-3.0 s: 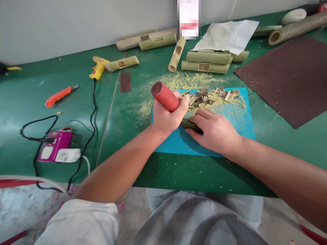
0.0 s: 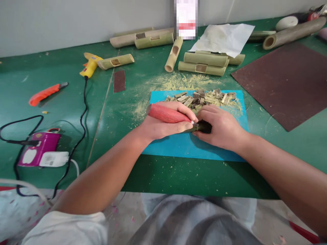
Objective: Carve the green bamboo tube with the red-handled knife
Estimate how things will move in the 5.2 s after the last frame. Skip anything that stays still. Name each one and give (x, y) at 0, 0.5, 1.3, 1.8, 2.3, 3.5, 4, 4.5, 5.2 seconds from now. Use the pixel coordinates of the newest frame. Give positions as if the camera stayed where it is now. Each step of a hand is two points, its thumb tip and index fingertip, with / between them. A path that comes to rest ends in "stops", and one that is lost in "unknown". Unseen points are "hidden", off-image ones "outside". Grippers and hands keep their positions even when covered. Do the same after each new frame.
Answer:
red-handled carving knife: (173, 116) (170, 115) (163, 114) (173, 120) (169, 116) (168, 116) (162, 115) (154, 110) (167, 114)
dark green bamboo tube: (194, 127) (191, 127) (190, 127) (195, 128) (191, 127) (191, 126) (189, 126) (188, 125) (191, 127)
left hand: (170, 126)/(170, 123) (168, 122)/(169, 122) (162, 118)/(164, 123) (167, 122)/(169, 125) (165, 120)/(167, 122) (166, 120)/(166, 124) (160, 118)/(158, 125) (155, 113)/(153, 122) (167, 122)/(165, 123)

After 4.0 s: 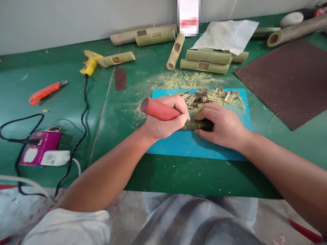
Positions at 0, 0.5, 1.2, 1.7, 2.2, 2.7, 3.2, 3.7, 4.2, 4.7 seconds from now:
red-handled carving knife: (165, 114) (156, 108) (169, 113) (173, 118) (163, 116) (160, 112) (159, 111) (159, 107) (155, 109) (157, 111)
dark green bamboo tube: (192, 125) (190, 124) (193, 126) (198, 125) (191, 125) stops
left hand: (163, 117)/(160, 124) (158, 112)/(156, 121) (169, 120)/(168, 122) (172, 126)/(171, 126) (164, 118)/(159, 125) (161, 116)/(159, 124) (166, 113)/(161, 122) (164, 108)/(154, 114) (154, 101)/(152, 117) (160, 109)/(156, 119)

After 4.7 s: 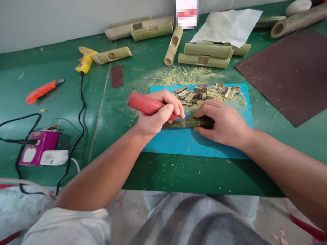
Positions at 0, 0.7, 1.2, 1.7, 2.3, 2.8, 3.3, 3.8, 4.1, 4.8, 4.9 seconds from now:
red-handled carving knife: (155, 108) (153, 106) (160, 109) (161, 112) (161, 110) (165, 112) (164, 113) (160, 111) (152, 105) (159, 113) (158, 114)
left hand: (158, 106)/(154, 117) (155, 102)/(152, 114) (161, 107)/(161, 117) (167, 118)/(161, 120) (162, 113)/(160, 120) (173, 124)/(164, 120) (168, 117)/(165, 121) (164, 114)/(157, 122) (164, 108)/(156, 118) (162, 115)/(157, 123) (161, 114)/(157, 123)

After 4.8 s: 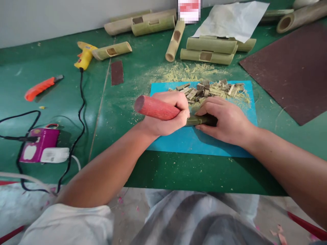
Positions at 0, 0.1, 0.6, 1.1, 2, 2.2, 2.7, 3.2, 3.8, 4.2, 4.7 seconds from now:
red-handled carving knife: (161, 111) (161, 112) (157, 102) (161, 103) (168, 113) (170, 99) (183, 108) (194, 96) (189, 101) (195, 98) (191, 98)
dark green bamboo tube: (193, 120) (193, 120) (192, 119) (194, 113) (198, 122) (197, 119) (202, 120) (203, 118) (201, 120) stops
left hand: (164, 112)/(160, 121) (163, 112)/(159, 120) (163, 99)/(161, 110) (165, 98)/(161, 106) (174, 110)/(172, 115) (176, 101)/(168, 105) (174, 107)/(172, 115) (181, 101)/(173, 107) (183, 97)/(170, 108) (185, 96)/(173, 108) (176, 97)/(167, 111)
right hand: (174, 126)/(175, 121) (174, 126)/(174, 121) (176, 124)/(174, 119) (177, 123)/(172, 114) (178, 129)/(180, 125) (178, 127)/(179, 124) (173, 126)/(179, 124) (172, 123)/(174, 121) (175, 126)/(175, 125) (173, 126)/(172, 122) (170, 127)/(174, 126)

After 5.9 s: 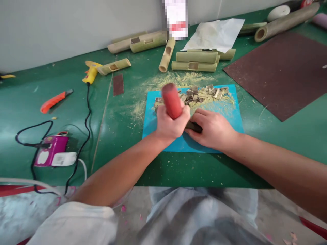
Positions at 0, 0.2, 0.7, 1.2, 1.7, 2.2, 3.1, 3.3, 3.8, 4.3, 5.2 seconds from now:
red-handled carving knife: (174, 105) (169, 98) (166, 101) (165, 103) (173, 102) (170, 99) (166, 102) (165, 104) (163, 108) (164, 105) (168, 101)
left hand: (166, 103)/(156, 117) (169, 95)/(160, 112) (167, 98)/(159, 113) (168, 99)/(160, 112) (169, 101)/(160, 113) (169, 97)/(162, 111) (167, 100)/(160, 113) (160, 101)/(161, 115) (160, 99)/(157, 111) (161, 97)/(158, 109) (165, 93)/(156, 112)

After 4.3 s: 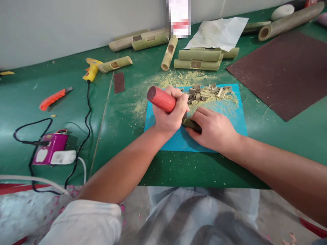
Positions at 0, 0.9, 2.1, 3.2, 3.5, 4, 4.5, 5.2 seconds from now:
red-handled carving knife: (167, 103) (171, 100) (167, 96) (166, 95) (168, 100) (167, 101) (173, 100) (169, 100)
left hand: (164, 95)/(161, 107) (169, 91)/(158, 111) (165, 90)/(155, 111) (163, 86)/(157, 107) (168, 92)/(162, 109) (165, 94)/(160, 110) (170, 97)/(158, 114) (166, 94)/(160, 110)

